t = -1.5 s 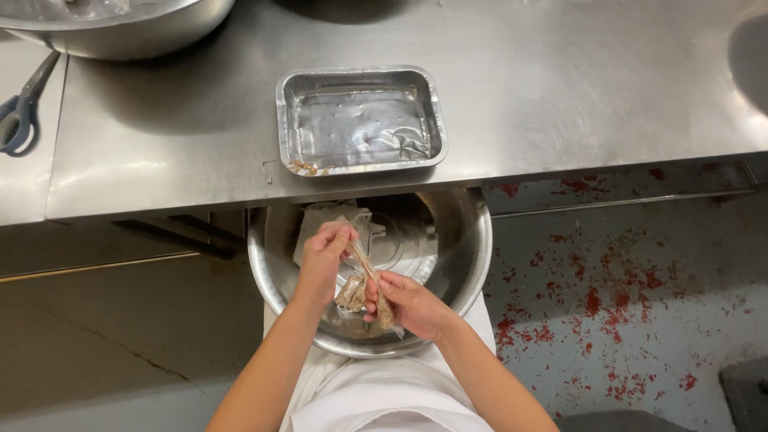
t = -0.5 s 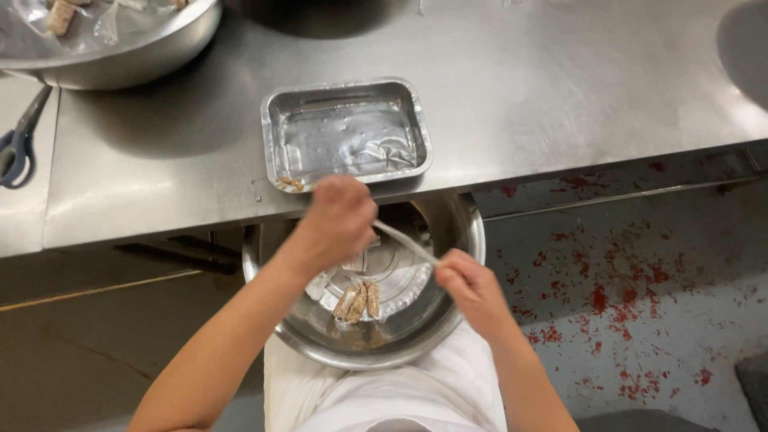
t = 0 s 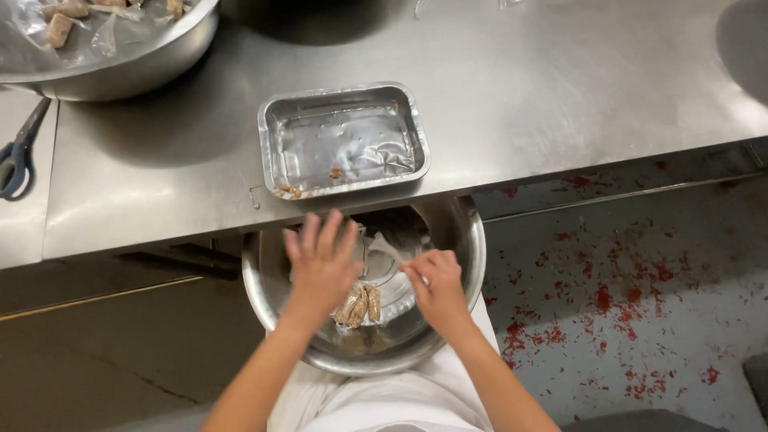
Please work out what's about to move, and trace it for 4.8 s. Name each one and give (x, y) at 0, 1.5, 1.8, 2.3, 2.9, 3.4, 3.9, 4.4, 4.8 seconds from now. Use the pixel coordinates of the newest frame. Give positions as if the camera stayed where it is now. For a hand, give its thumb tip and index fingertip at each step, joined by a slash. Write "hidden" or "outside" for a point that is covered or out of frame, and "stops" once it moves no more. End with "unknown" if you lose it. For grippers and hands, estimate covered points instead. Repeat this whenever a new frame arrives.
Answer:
plastic-wrapped brown food roll: (415, 274) (376, 307) (384, 301) (390, 289) (359, 287) (372, 295) hidden hidden hidden
left hand: (359, 259)/(355, 223) (373, 309)/(377, 305) (378, 295)/(382, 293) (349, 261)/(347, 261) (315, 237)/(317, 236) (330, 292)/(336, 275) (357, 298)/(355, 289) (351, 242)/(362, 261) (323, 250)/(329, 234)
right hand: (406, 269)/(404, 273) (378, 305)/(381, 296) (384, 293)/(378, 288) (388, 270)/(380, 276) (354, 273)/(350, 281) (368, 286)/(362, 276) (381, 294)/(385, 291) (372, 277)/(367, 289) (374, 287)/(371, 302)

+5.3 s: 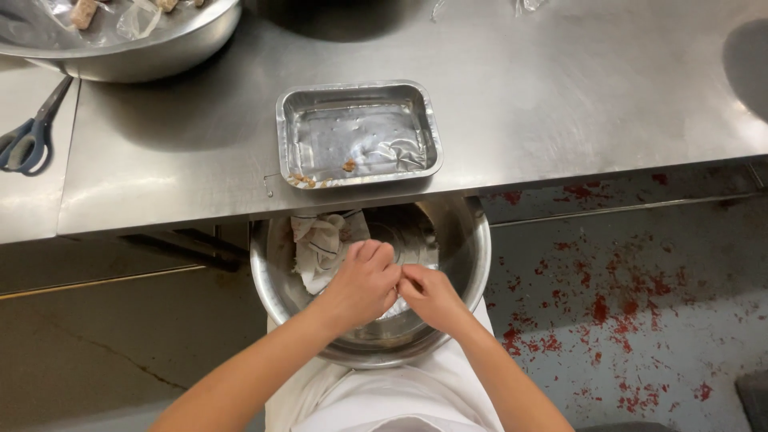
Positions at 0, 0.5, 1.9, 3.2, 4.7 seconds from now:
plastic-wrapped brown food roll: (397, 288) (483, 266) (382, 294) (382, 285) hidden
white cloth with dark stripe: (326, 245) (326, 245) (326, 245) (337, 245) (317, 261)
left hand: (393, 282)/(388, 287) (346, 172)/(361, 148) (380, 294)/(378, 296) (328, 244)/(326, 238) (315, 251)/(318, 233)
right hand: (402, 282)/(403, 292) (486, 258)/(469, 267) (385, 291)/(378, 283) (379, 264)/(371, 267) (369, 318)/(363, 302)

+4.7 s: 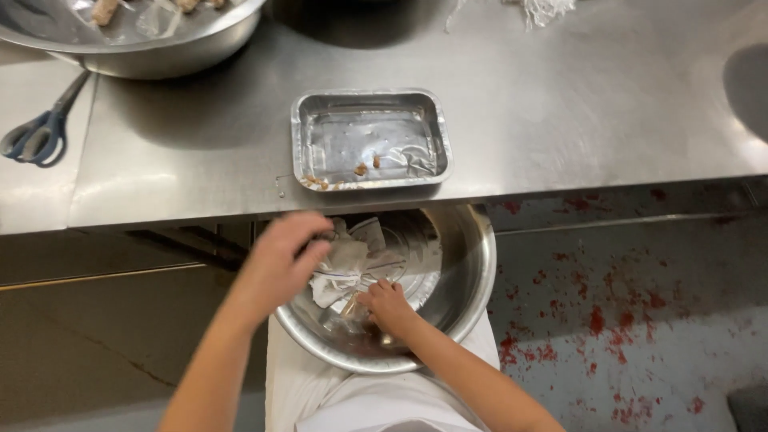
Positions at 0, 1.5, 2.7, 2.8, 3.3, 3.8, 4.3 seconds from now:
plastic-wrapped brown food roll: (366, 306) (384, 316) (391, 282) (401, 278) (384, 290) (381, 288) (383, 280)
small safety pin: (280, 186) (280, 186) (281, 201) (281, 202) (386, 269) (327, 215) (271, 164)
left hand: (328, 250)/(332, 232) (360, 239)/(356, 235) (297, 203)/(284, 177) (287, 211)/(282, 187) (382, 284)/(391, 282) (334, 229)/(348, 233) (385, 273)/(385, 275)
right hand: (372, 319)/(366, 303) (383, 290)/(380, 306) (390, 279)/(385, 290) (397, 275)/(390, 280) (389, 266)/(384, 266) (397, 270)/(390, 271) (385, 280)/(387, 290)

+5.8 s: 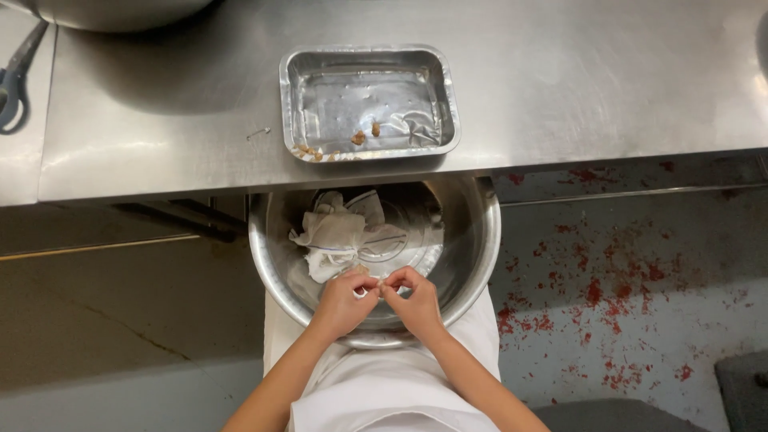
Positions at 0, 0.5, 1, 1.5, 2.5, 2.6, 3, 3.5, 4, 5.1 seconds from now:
plastic-wrapped brown food roll: hidden hidden hidden hidden (378, 251) (377, 277) (380, 295) (438, 283) (503, 268) (390, 265)
white cloth with dark stripe: (340, 234) (340, 234) (412, 265) (421, 244) (401, 230) stops
left hand: (380, 293)/(379, 287) (381, 262)/(383, 256) (396, 264)/(399, 247) (401, 219)/(411, 198) (374, 246)/(366, 214) (362, 221)/(376, 228) (343, 202)/(356, 216) (376, 276)/(374, 273) (349, 154)/(336, 157) (395, 252)/(397, 246)
right hand: (381, 290)/(384, 285) (386, 268)/(380, 269) (407, 257)/(402, 258) (441, 241)/(434, 239) (377, 232)/(370, 240) (377, 237)/(362, 232) (378, 264)/(371, 277) (386, 272)/(389, 283) (508, 267)/(495, 282) (391, 263)/(391, 255)

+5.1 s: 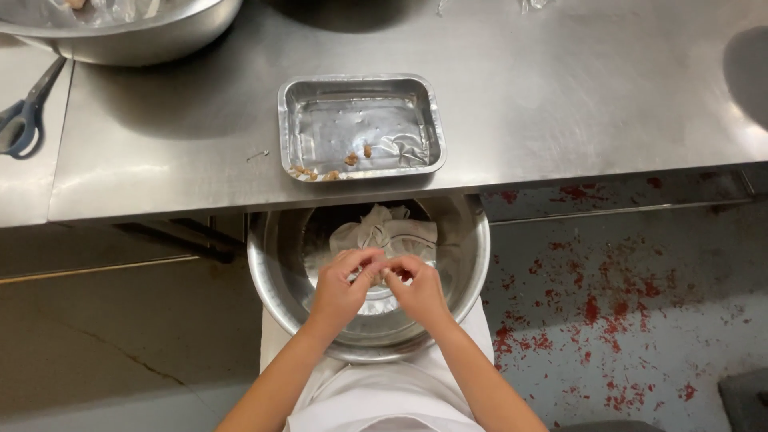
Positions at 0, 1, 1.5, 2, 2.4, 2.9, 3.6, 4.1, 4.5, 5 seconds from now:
plastic-wrapped brown food roll: (380, 277) (393, 290) (399, 284) (414, 277) (403, 272) (408, 242) hidden hidden hidden hidden
white cloth with dark stripe: (384, 238) (384, 238) (384, 238) (392, 246) (406, 259) (363, 255) stops
left hand: (384, 264)/(386, 258) (387, 290)/(384, 288) (390, 278)/(395, 283) (375, 246)/(375, 240) (395, 259)/(399, 263) (416, 277)/(404, 218) outside outside (426, 19)/outside outside
right hand: (382, 276)/(382, 268) (396, 286)/(400, 275) (406, 283)/(393, 276) (419, 257)/(410, 259) (405, 269)/(408, 285) (419, 239)/(405, 229) (479, 127)/(485, 117) (476, 129)/(479, 127) (472, 129)/(476, 126) (474, 122)/(477, 118)

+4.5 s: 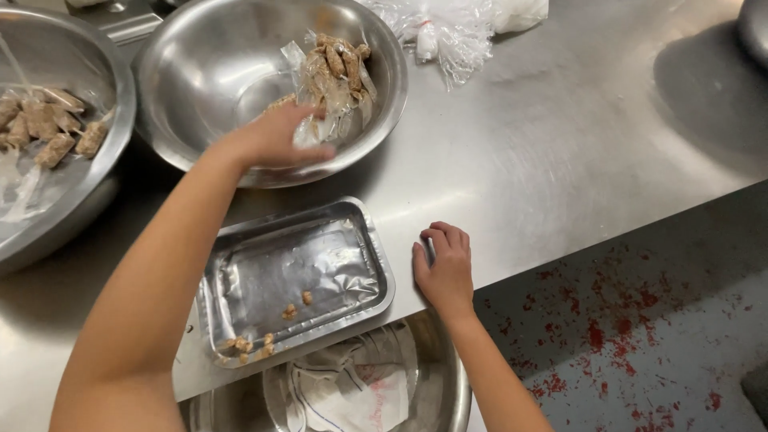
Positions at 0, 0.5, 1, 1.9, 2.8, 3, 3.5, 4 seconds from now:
medium steel mixing bowl: (271, 91) (271, 91) (271, 91) (271, 91) (263, 78) (260, 68) (284, 147) (284, 147)
bunch of plastic-wrapped food rolls: (335, 82) (340, 74) (298, 94) (366, 395) stops
plastic-wrapped brown food roll: (283, 103) (283, 103) (284, 116) (286, 132) (245, 95) (245, 95) hidden hidden
left hand: (338, 153)/(324, 124) (339, 92)/(341, 60) (284, 111)/(312, 75) (297, 114)/(301, 110) outside outside outside outside/(340, 411)
right hand: (417, 246)/(422, 239) (417, 243)/(419, 235) (419, 250)/(421, 243) (420, 247)/(423, 248) (289, 167)/(260, 149) (286, 154)/(263, 117) (372, 365)/(366, 349) (363, 391)/(357, 395)

